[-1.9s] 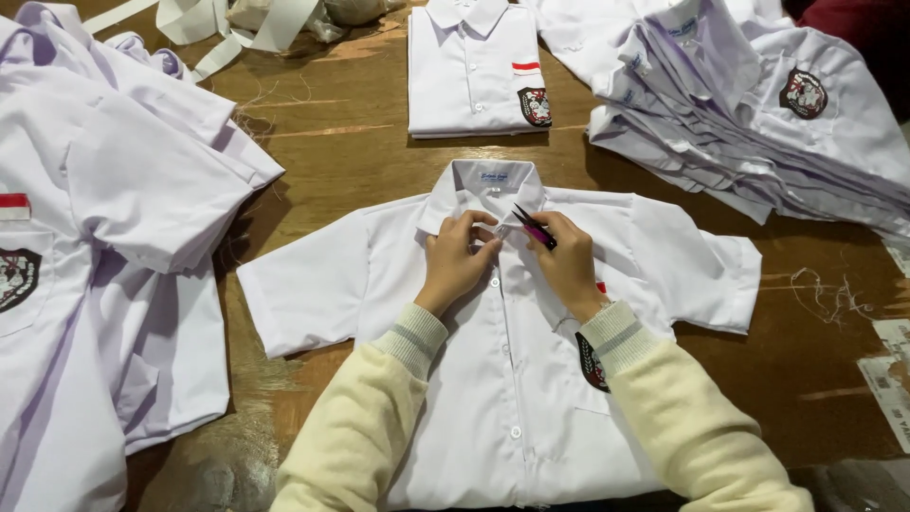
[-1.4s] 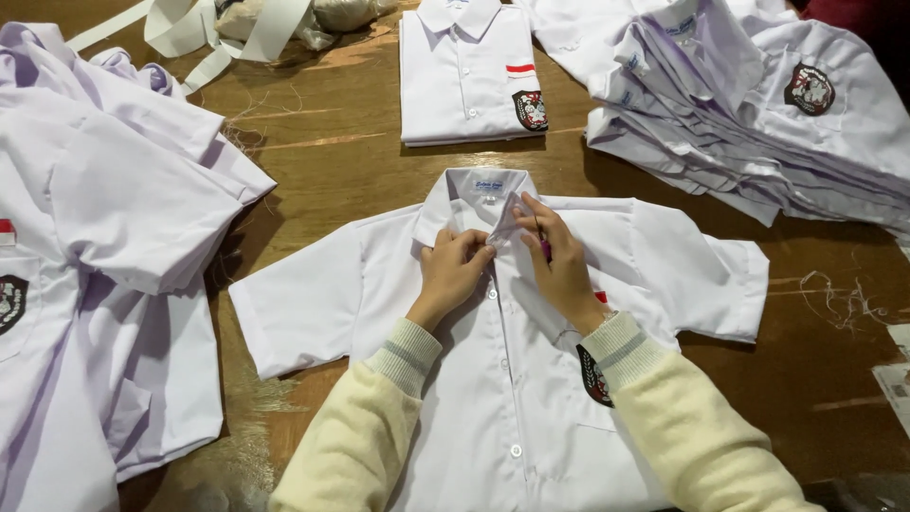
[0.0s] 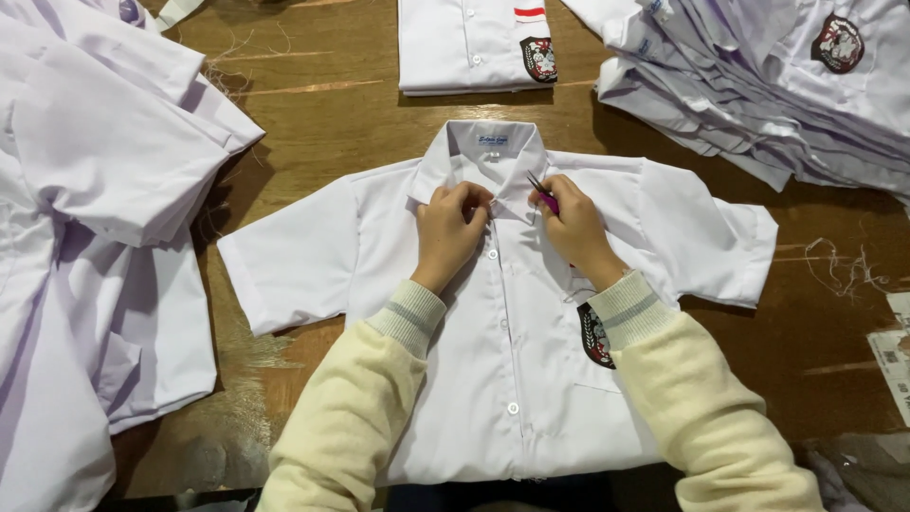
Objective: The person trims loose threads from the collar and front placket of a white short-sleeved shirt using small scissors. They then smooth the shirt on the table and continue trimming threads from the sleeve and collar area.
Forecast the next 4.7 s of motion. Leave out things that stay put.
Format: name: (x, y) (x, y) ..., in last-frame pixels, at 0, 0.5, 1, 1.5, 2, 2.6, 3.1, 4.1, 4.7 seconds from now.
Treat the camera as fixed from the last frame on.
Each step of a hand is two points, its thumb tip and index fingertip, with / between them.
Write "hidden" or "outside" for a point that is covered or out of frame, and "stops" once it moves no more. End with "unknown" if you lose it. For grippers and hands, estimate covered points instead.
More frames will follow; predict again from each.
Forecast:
white short-sleeved shirt: (503, 319) (508, 316) (500, 285) (500, 275) (501, 278) (496, 267) (491, 276) stops
black and pink thread snips: (546, 198) (535, 200) (517, 162) (528, 144) (542, 233) (528, 175) (528, 241) (540, 246) (545, 255)
left hand: (483, 209)/(487, 201) (514, 271)/(504, 248) (505, 221)/(502, 193) (496, 200)/(501, 176) (476, 251)/(471, 209) (472, 191)/(462, 161) (518, 345)/(525, 304) (507, 389)/(502, 385) (463, 294)/(459, 291)
right hand: (547, 204)/(535, 200) (519, 206)/(533, 186) (509, 166)/(520, 152) (524, 144)/(527, 142) (545, 237)/(545, 213) (531, 180)/(533, 162) (529, 246)/(521, 223) (536, 250)/(525, 236) (530, 261)/(526, 238)

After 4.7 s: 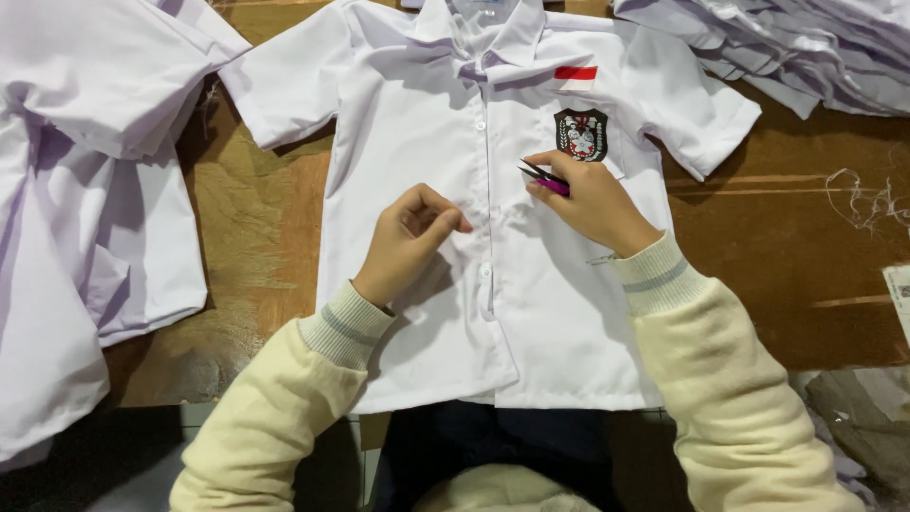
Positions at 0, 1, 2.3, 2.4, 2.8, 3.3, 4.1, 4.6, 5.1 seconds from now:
black and pink thread snips: (549, 181) (550, 172) (542, 195) (539, 203) (534, 208) stops
left hand: (460, 213)/(457, 211) (405, 184)/(412, 181) (500, 230)/(477, 205) (502, 230)/(482, 209) (501, 229)/(487, 197) (499, 226)/(487, 208) stops
right hand: (532, 186)/(529, 162) (526, 200)/(536, 161) (530, 209)/(525, 183) (528, 218)/(519, 189) (523, 224)/(517, 195) (520, 222)/(519, 200) stops

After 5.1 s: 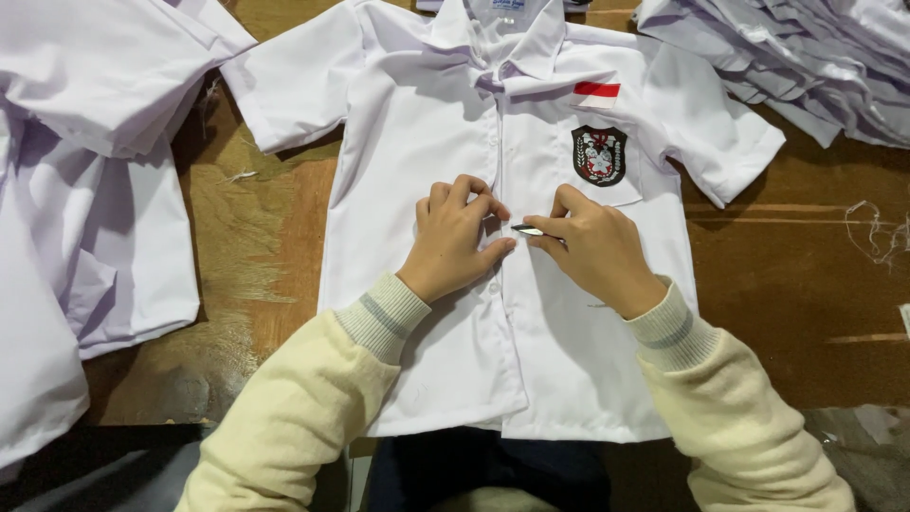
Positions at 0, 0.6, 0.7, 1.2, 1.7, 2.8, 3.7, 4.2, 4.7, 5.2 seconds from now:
black and pink thread snips: (543, 232) (567, 215) (574, 210) (584, 198) (791, 154) (837, 237) stops
left hand: (511, 244)/(499, 224) (510, 242)/(505, 226) (510, 242)/(504, 233) (492, 209)/(498, 209) (521, 271)/(492, 278) (388, 406)/(400, 407) (397, 369)/(406, 380) (348, 387)/(380, 380) (375, 435)/(368, 398) (404, 441)/(413, 434)
right hand: (533, 242)/(531, 225) (549, 228)/(549, 200) (556, 221)/(556, 192) (561, 212)/(564, 180) (758, 144)/(789, 126) (595, 195)/(600, 169) (629, 158)/(623, 174) (906, 213)/(902, 218) (779, 316)/(784, 305) (629, 408)/(627, 356)

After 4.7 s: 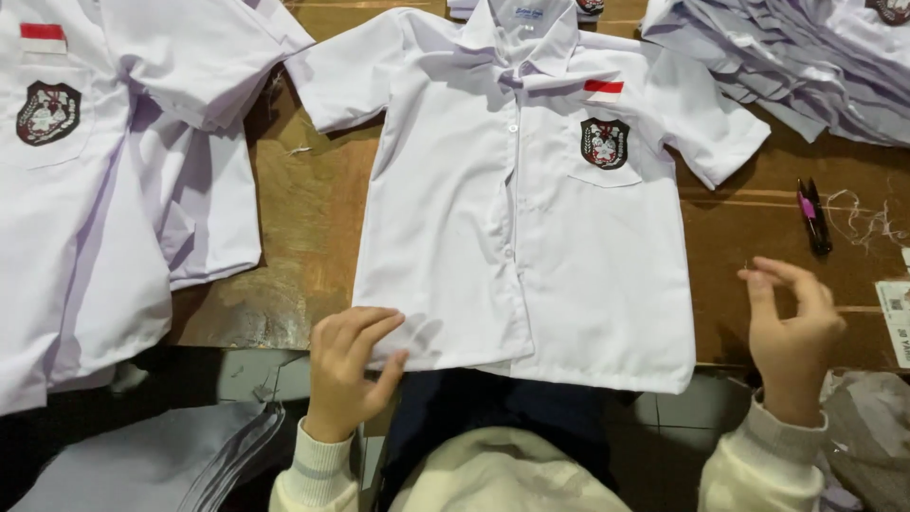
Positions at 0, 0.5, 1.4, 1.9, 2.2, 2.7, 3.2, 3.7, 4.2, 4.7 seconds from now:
left hand: (404, 348)/(400, 319) (426, 361)/(434, 353) (398, 372)/(412, 365) (354, 378)/(359, 377) (180, 298)/(179, 279) (456, 409)/(475, 331) (320, 288)/(289, 266) (382, 301)/(376, 277) (360, 315)/(354, 292) (326, 320)/(313, 301)
right hand: (755, 274)/(759, 264) (620, 350)/(620, 306) (622, 347)/(622, 308) (622, 344)/(622, 309) (623, 340)/(622, 306) (531, 398)/(532, 342) (741, 306)/(778, 289) (528, 297)/(524, 273) (565, 286)/(568, 287) outside

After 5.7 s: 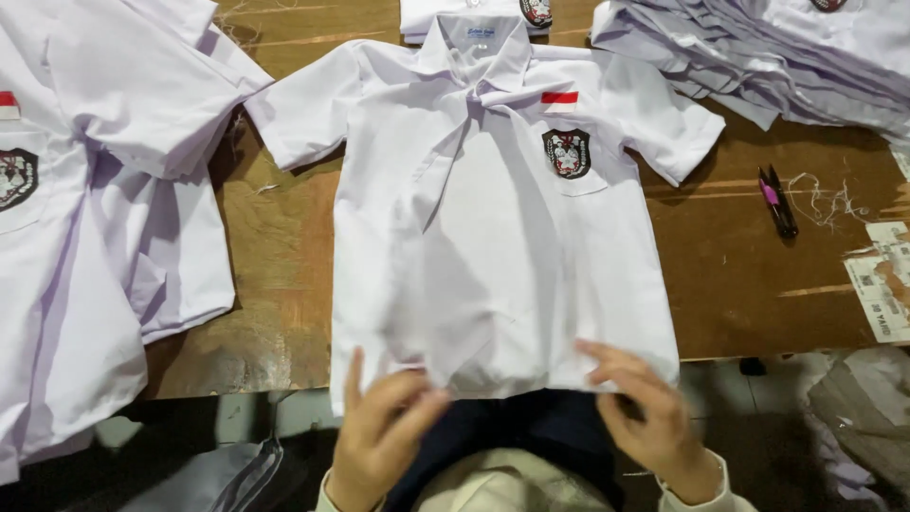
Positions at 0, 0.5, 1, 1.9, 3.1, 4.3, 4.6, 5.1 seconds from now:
white short-sleeved shirt: (486, 210) (488, 219) (497, 244) stops
left hand: (414, 402)/(430, 396) (379, 363)/(340, 353) (356, 413)/(335, 394) (440, 331)/(434, 323) (415, 210)/(408, 207) (202, 184)/(174, 186) (188, 176)/(189, 165) (273, 210)/(255, 189)
right hand: (602, 386)/(602, 375) (658, 342)/(689, 316) (732, 346)/(739, 359) (481, 324)/(500, 328) (483, 329)/(500, 332) (488, 320)/(509, 334) (487, 316)/(503, 323) (487, 315)/(499, 319)

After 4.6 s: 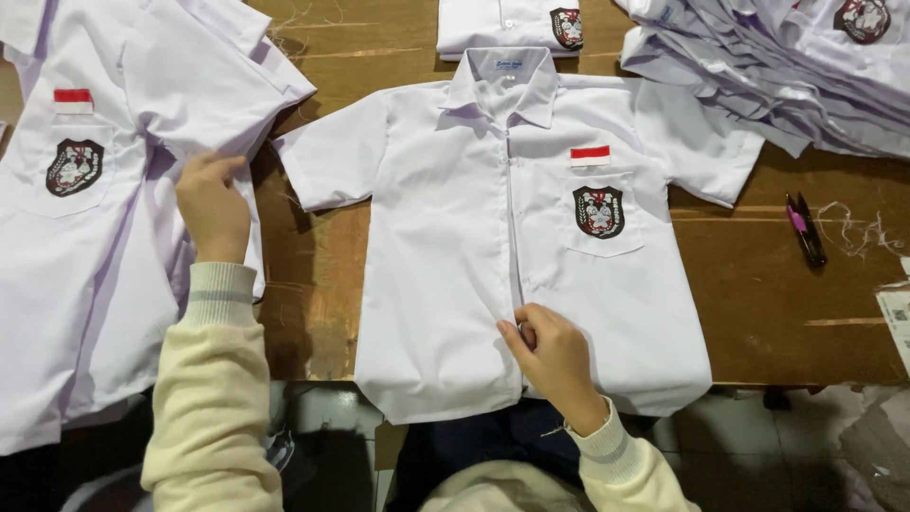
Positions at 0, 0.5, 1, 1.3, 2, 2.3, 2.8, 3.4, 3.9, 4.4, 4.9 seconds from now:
left hand: (232, 172)/(234, 162) (306, 209)/(291, 188) (278, 201)/(270, 193) (274, 206)/(255, 157) (471, 283)/(465, 279) (435, 238)/(432, 238) (202, 198)/(194, 189) (286, 232)/(292, 199) (366, 340)/(334, 314) (307, 268)/(307, 282) (304, 205)/(295, 201)
right hand: (504, 323)/(519, 332) (504, 322)/(515, 327) (504, 324)/(515, 328) (510, 320)/(520, 324) (514, 318)/(522, 326) (517, 316)/(524, 326) (517, 322)/(524, 335) (514, 324)/(522, 335) (674, 340)/(712, 314) (792, 290)/(811, 282) (800, 243)/(815, 240)

